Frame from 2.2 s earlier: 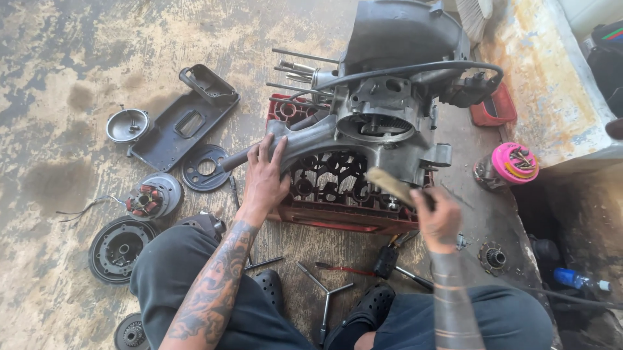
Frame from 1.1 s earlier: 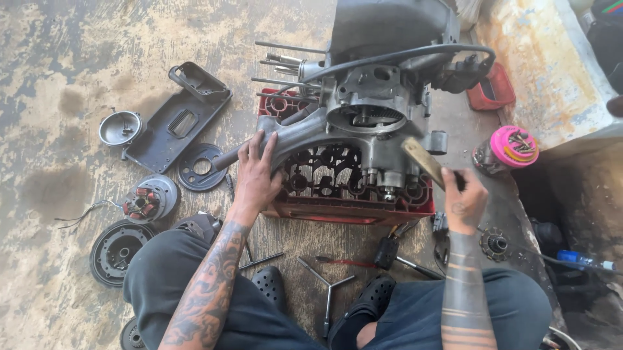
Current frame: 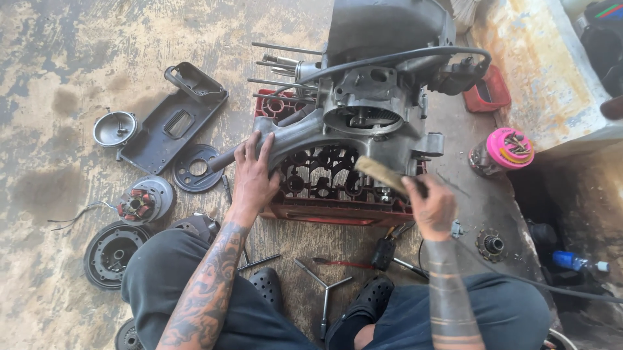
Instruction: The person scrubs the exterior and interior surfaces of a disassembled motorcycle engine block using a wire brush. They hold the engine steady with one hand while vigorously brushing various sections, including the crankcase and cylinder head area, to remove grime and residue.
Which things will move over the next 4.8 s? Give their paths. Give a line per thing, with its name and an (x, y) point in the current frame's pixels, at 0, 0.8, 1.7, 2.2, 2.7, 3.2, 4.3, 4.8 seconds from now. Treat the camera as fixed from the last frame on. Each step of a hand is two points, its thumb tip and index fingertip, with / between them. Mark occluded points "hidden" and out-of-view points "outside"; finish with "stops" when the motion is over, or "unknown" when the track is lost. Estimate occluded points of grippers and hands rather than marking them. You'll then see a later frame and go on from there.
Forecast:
wooden-handled wire brush: (395, 181) (391, 182) (415, 176) (422, 176) (420, 175) (416, 180) outside outside
left hand: (276, 174)/(271, 136) (275, 174)/(270, 135) (318, 191)/(320, 163) (344, 198)/(329, 166) (350, 197)/(328, 166) (350, 199)/(329, 169) (331, 226)/(328, 187) (329, 222)/(325, 185)
right hand: (408, 177)/(415, 185) (406, 176)/(410, 188) (425, 174)/(430, 182) (433, 173)/(437, 182) (431, 173)/(434, 181) (428, 176)/(432, 185) outside outside

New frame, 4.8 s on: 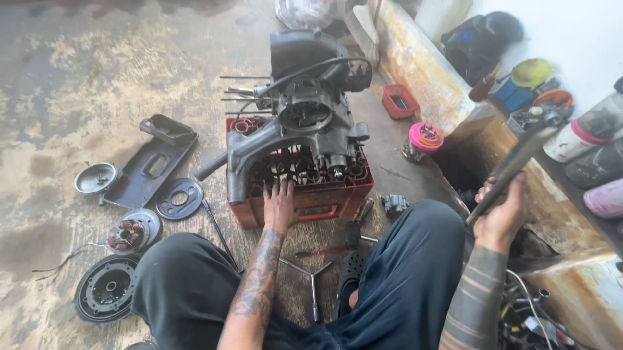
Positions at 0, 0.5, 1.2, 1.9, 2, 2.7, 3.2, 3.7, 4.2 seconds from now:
wooden-handled wire brush: (509, 170) (555, 25) (373, 23) (349, 91) (345, 92) (342, 86) (326, 86) (341, 92) (354, 88)
black rubber hose: (313, 65) (313, 65) (313, 65) (312, 72) (312, 66) (316, 45) (309, 32) stops
left hand: (300, 210)/(291, 180) (298, 213)/(290, 182) (292, 187)/(278, 184) (266, 101)/(265, 93) (260, 92)/(260, 86) (266, 34)/(266, 24) (284, 32)/(281, 22) stops
right hand: (526, 175)/(500, 179) (562, 46)/(522, 48) (374, 20)/(373, 30) (350, 88)/(360, 89) (348, 86)/(357, 89) (340, 90)/(344, 84) (328, 95)/(323, 79) (341, 102)/(335, 87) (347, 100)/(339, 82)

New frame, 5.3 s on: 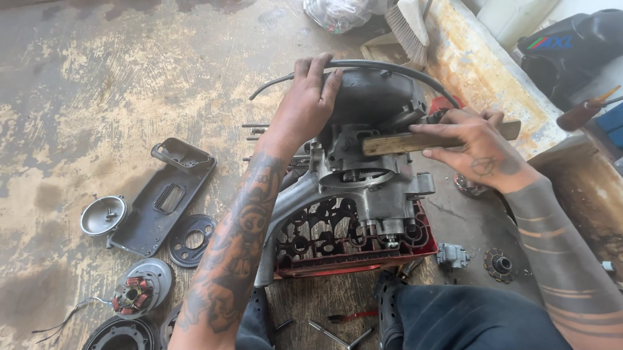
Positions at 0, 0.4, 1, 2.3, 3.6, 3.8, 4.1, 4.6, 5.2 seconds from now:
wooden-handled wire brush: (435, 139) (424, 156) (427, 164) (426, 155) (394, 162) (412, 158) (436, 153) (429, 154) (441, 147)
black rubber hose: (366, 64) (366, 66) (371, 67) (374, 66) (375, 64) stops
right hand: (418, 161)/(406, 135) (421, 165)/(407, 137) (426, 169)/(410, 142) (416, 169)/(398, 141) (385, 182)/(371, 151) (405, 171)/(388, 146) (430, 163)/(415, 141) (426, 165)/(414, 137) (434, 163)/(420, 135)

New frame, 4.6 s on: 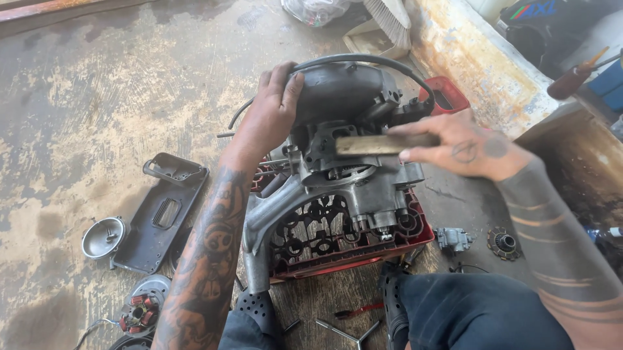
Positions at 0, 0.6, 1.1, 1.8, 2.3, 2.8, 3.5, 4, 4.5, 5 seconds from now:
wooden-handled wire brush: (408, 143) (421, 134) (394, 153) (404, 147) (404, 146) (387, 156) (388, 154) (391, 151) (386, 162) (377, 185)
right hand: (405, 155)/(391, 127) (416, 151)/(399, 124) (398, 165)/(378, 137) (396, 161)/(378, 136) (400, 159)/(384, 131) (383, 172)/(363, 146) (379, 171)/(359, 150) (377, 174)/(359, 149) (365, 168)/(341, 156) (355, 186)/(333, 168)

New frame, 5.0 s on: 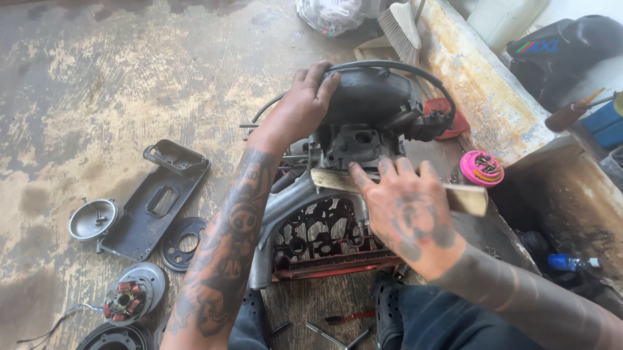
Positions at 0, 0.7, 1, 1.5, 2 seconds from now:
wooden-handled wire brush: (395, 190) (393, 202) (396, 201) (374, 208) (376, 197)
right hand: (374, 188)/(353, 169) (367, 195)/(353, 172) (369, 196)/(355, 169) (356, 206)/(351, 191) (367, 198)/(338, 176)

